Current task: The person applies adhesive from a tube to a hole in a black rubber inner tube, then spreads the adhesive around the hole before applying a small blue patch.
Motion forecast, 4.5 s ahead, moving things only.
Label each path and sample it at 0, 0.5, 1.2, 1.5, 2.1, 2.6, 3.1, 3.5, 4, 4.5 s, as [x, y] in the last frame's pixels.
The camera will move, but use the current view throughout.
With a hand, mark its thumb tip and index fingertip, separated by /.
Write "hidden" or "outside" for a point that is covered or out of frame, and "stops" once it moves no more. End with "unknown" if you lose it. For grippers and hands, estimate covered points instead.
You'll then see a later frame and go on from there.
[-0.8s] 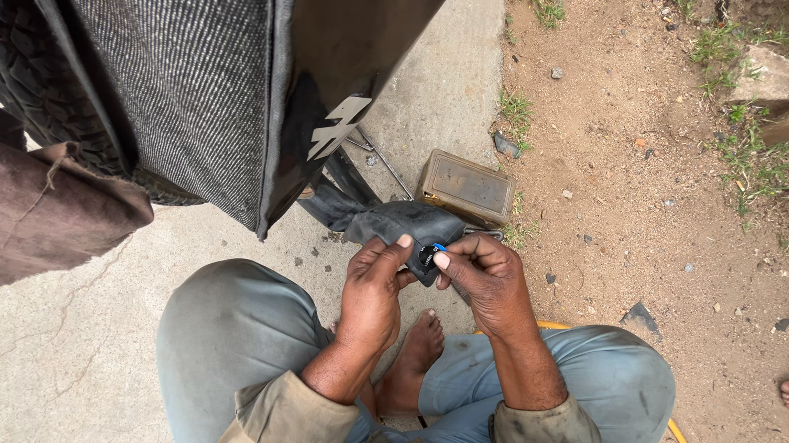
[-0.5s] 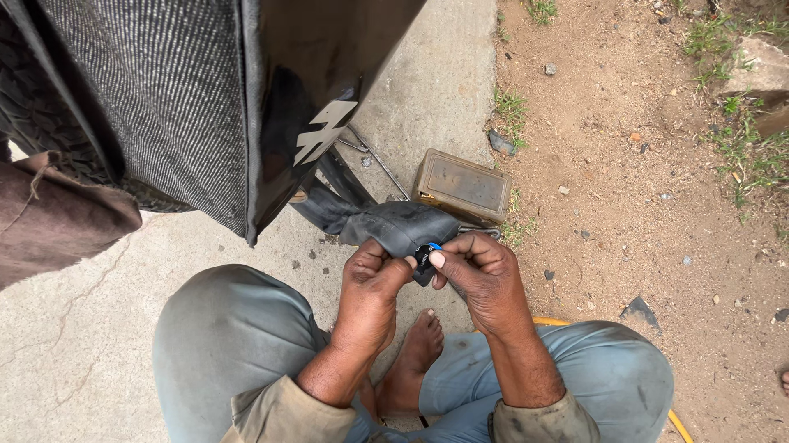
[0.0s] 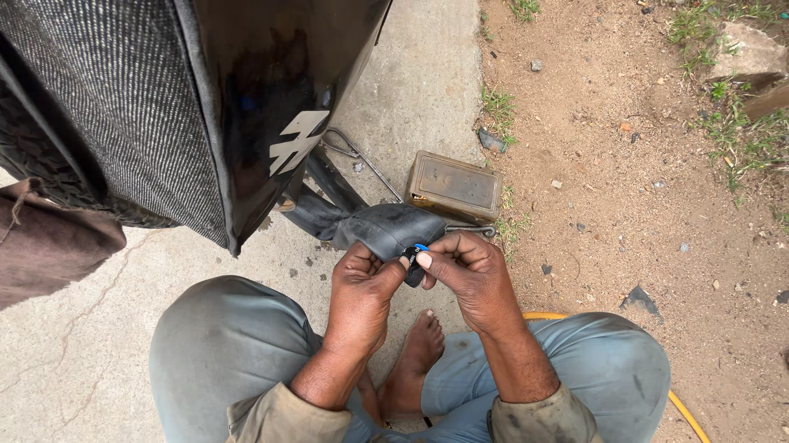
small blue patch: [420, 249] [416, 250] [414, 253] [409, 253] [411, 252] [415, 253] [403, 267] [403, 263] [419, 249] [459, 266]
left hand: [404, 260]/[403, 244] [398, 259]/[399, 237] [397, 261]/[400, 239] [397, 256]/[399, 238] [395, 258]/[398, 236] [364, 229]/[390, 235] [357, 237]/[385, 233] stops
right hand: [426, 260]/[426, 259] [426, 256]/[425, 254] [419, 265]/[423, 259] [414, 264]/[420, 260] [416, 261]/[420, 258] [416, 264]/[423, 262] [404, 273]/[412, 269] [405, 271]/[413, 267] [423, 254]/[425, 250] [460, 258]/[462, 230]

